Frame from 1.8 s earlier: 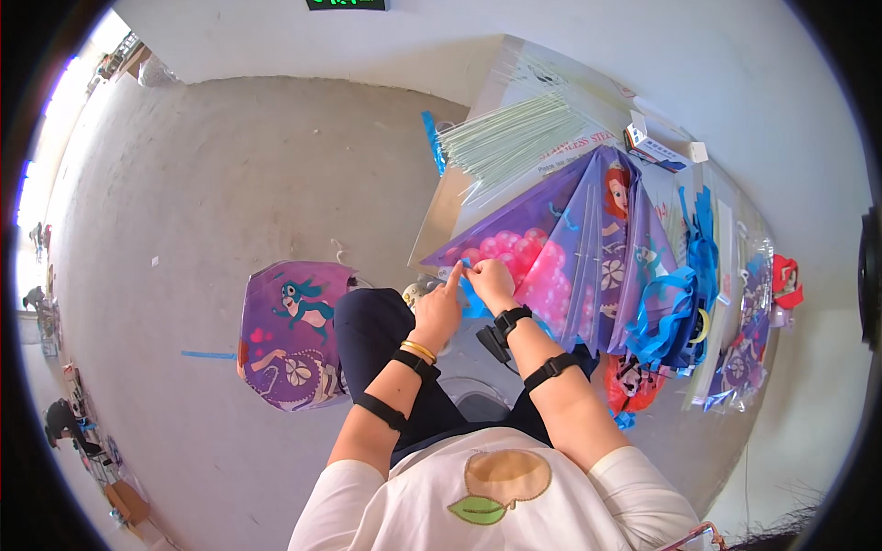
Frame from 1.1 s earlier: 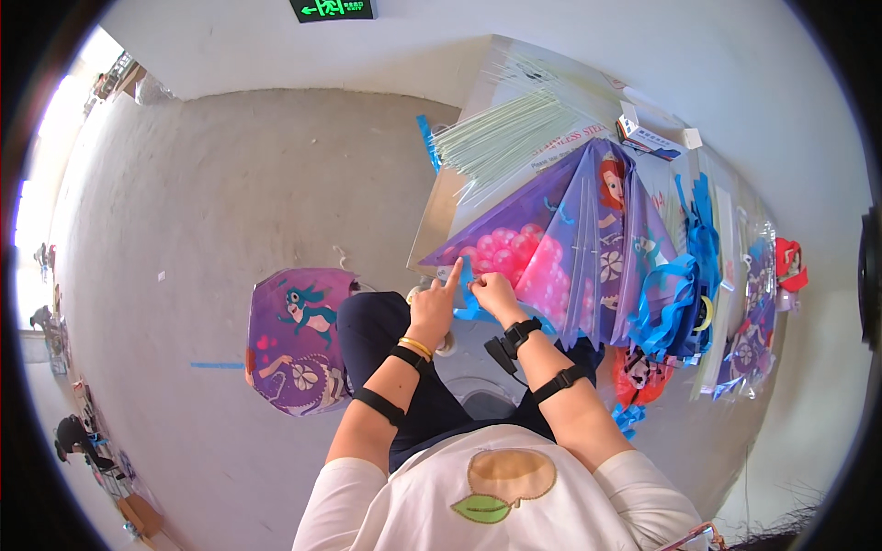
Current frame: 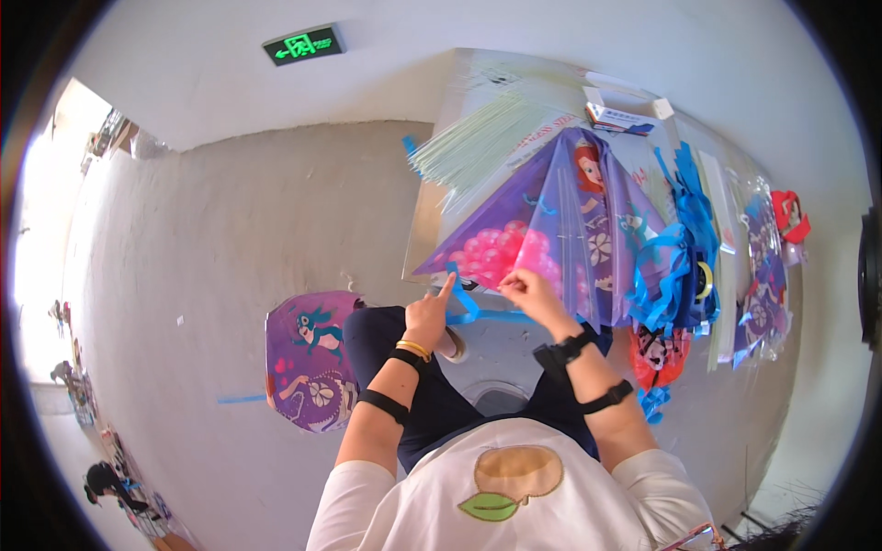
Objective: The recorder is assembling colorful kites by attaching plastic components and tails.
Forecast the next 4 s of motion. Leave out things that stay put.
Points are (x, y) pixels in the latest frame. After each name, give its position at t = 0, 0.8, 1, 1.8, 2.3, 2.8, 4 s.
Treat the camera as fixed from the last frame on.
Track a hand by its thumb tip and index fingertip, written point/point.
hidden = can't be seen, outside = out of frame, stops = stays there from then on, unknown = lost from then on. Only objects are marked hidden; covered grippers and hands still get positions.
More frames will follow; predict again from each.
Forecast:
blue ribbon tail: (463, 298) (443, 292) (444, 293) (439, 292) (443, 292) (458, 298) (478, 303)
left hand: (435, 308)/(449, 272) (418, 309)/(440, 268) (418, 308)/(440, 268) (416, 308)/(437, 268) (419, 310)/(439, 270) (431, 310)/(445, 272) (445, 319)/(451, 274)
right hand: (504, 288)/(507, 287) (695, 313)/(695, 313) (699, 312)/(696, 315) (694, 329)/(687, 331) (689, 332)/(681, 332) (623, 316)/(621, 316) (454, 254)/(454, 253)

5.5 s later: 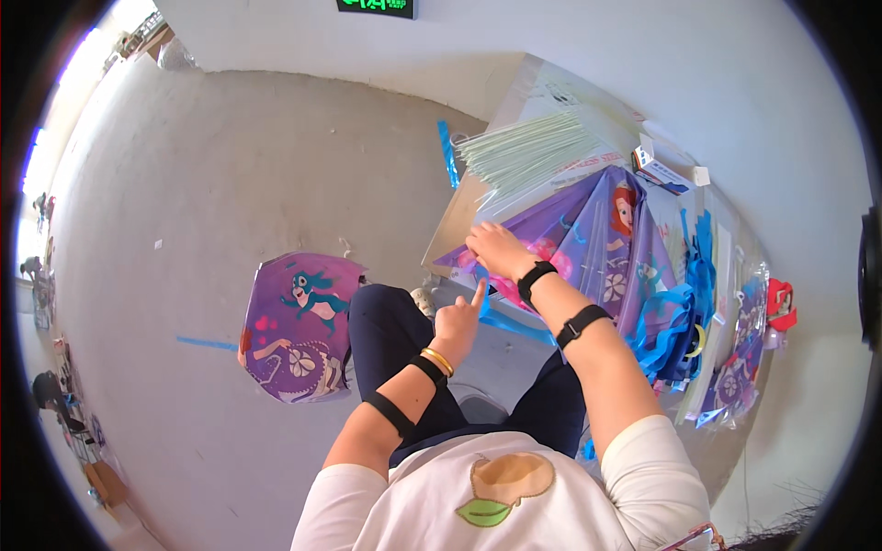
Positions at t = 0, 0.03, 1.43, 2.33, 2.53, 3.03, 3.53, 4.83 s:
purple princess kite sheet: (546, 237) (548, 236) (578, 269) stops
blue ribbon tail: (487, 303) (487, 302) (510, 329) stops
blue ribbon tail: hidden hidden (541, 308) (498, 286) (493, 285) (460, 293) (456, 290) (441, 286)
left hand: (461, 318)/(480, 279) (462, 319)/(482, 280) (520, 320)/(530, 320) (477, 293)/(485, 296) (431, 285)/(442, 287) (451, 305)/(457, 274) (446, 303)/(450, 266) (430, 288)/(442, 257)
right hand: (481, 251)/(474, 246) (483, 252)/(476, 246) (535, 318)/(535, 312) (504, 297)/(503, 295) (497, 294)/(495, 293) (463, 298)/(463, 302) (459, 297)/(461, 302) (680, 374)/(681, 372)

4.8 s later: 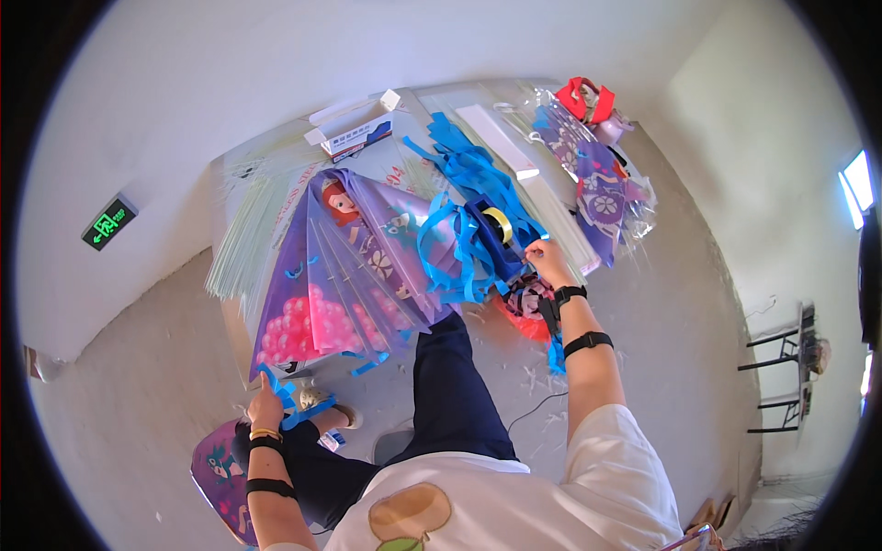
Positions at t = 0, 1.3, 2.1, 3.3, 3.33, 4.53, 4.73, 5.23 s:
left hand: (272, 397)/(261, 370) (267, 398)/(255, 373) (283, 399)/(264, 373) (290, 399)/(268, 372) stops
right hand: (527, 254)/(527, 251) (533, 274)/(523, 280) (420, 313)/(421, 314) (268, 357)/(267, 357) (268, 357)/(267, 356) (273, 361)/(267, 342) (268, 358)/(267, 342) (268, 358)/(257, 343)

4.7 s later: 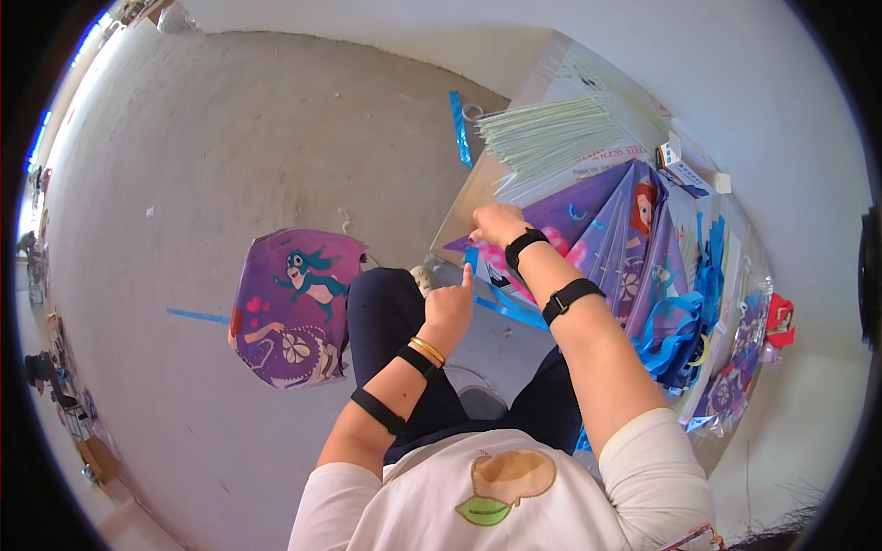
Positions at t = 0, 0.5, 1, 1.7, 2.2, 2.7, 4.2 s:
purple princess kite sheet: (557, 223) (557, 223) (555, 226) (581, 270) stops
blue ribbon tail: (471, 267) (470, 268) (476, 273) (517, 322) (530, 332) stops
blue ribbon tail: hidden hidden hidden hidden (527, 297) (522, 284) (518, 279)
left hand: (457, 301)/(465, 264) (456, 300)/(464, 264) (473, 317)/(476, 285) (479, 304)/(486, 294) (512, 315)/(512, 304) (512, 309)/(509, 314) (513, 297)/(503, 294)
right hand: (471, 242)/(482, 226) (474, 242)/(478, 220) (489, 234)/(488, 234) (583, 352)/(583, 345) (530, 317)/(524, 314) (528, 314)/(525, 311) (548, 284)/(539, 280)

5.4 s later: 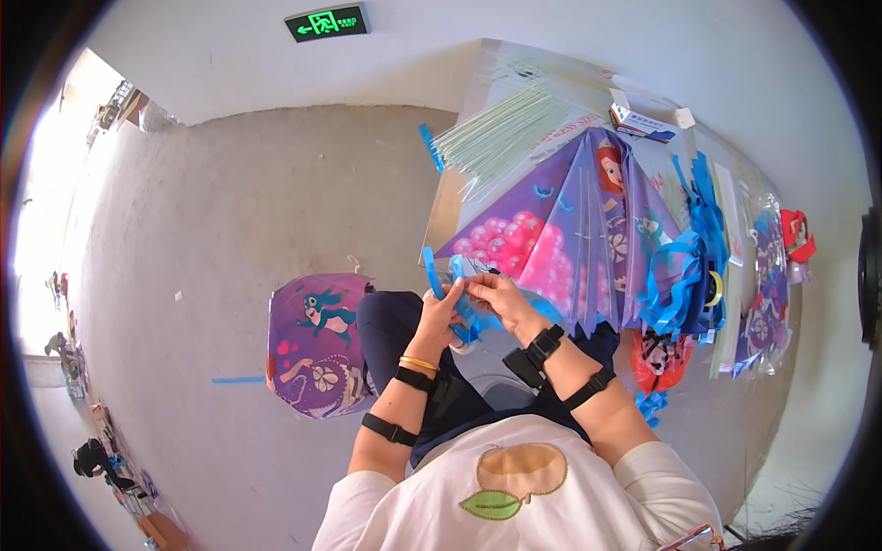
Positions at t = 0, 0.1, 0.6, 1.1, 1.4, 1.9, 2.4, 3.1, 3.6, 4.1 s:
blue ribbon tail: (433, 275) (431, 275) (474, 290) (471, 294) (471, 290) (479, 285) (468, 280) (461, 275) stops
left hand: (457, 278)/(459, 290) (455, 275)/(456, 284) (455, 297)/(458, 267) (453, 295)/(456, 269) (451, 293)/(454, 268) (453, 293)/(457, 268) (439, 288)/(448, 265) (431, 284)/(441, 265) stops
right hand: (469, 283)/(465, 283) (471, 277)/(467, 279) (468, 267)/(469, 271) (476, 274)/(468, 253) (476, 276)/(462, 256) (525, 271)/(517, 258) (707, 334)/(710, 331) (707, 326)/(703, 332) (700, 343)/(691, 344) (691, 336)/(685, 338)

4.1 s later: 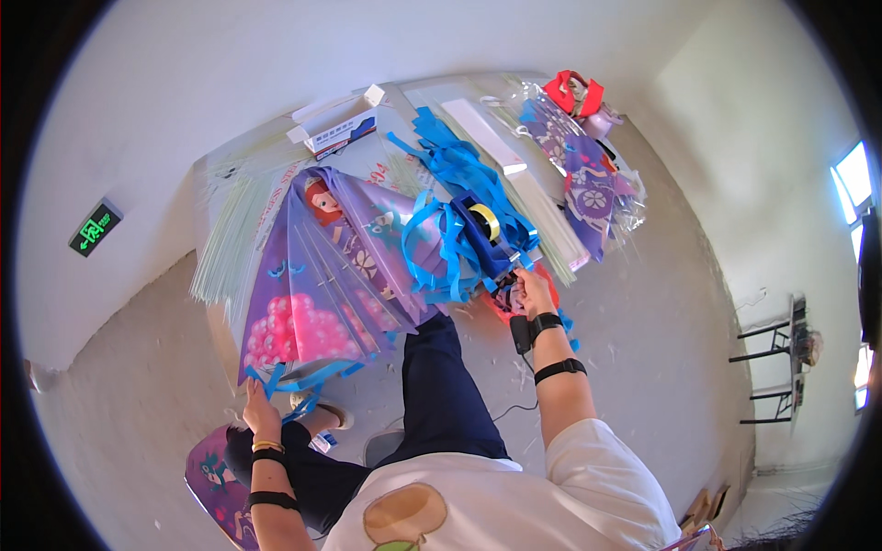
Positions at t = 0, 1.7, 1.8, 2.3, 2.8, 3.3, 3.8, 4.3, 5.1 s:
purple princess kite sheet: (270, 298) (270, 298) (270, 298) (270, 298) (279, 291) (313, 301) (321, 294) stops
blue ribbon tail: (258, 379) (318, 354) (318, 354) (317, 354) (310, 351) (334, 357) (350, 361) stops
blue ribbon tail: (276, 379) (277, 406) (277, 406) (276, 406) (252, 420) (221, 437) (199, 403) (287, 419) (668, 363)
left hand: (261, 402)/(257, 383) (287, 397)/(272, 378) (287, 397)/(272, 378) (286, 399)/(271, 378) (277, 401)/(265, 378) (232, 427)/(229, 418) (216, 388)/(215, 368) (176, 359)/(185, 338) (434, 362)/(426, 351)
right hand: (516, 268)/(513, 274) (264, 359)/(261, 350) (264, 358)/(261, 349) (256, 356)/(255, 337) (255, 348)/(253, 347) (348, 347)/(339, 346) (306, 426)/(282, 397) (397, 420)/(392, 403) (733, 322)/(726, 310)

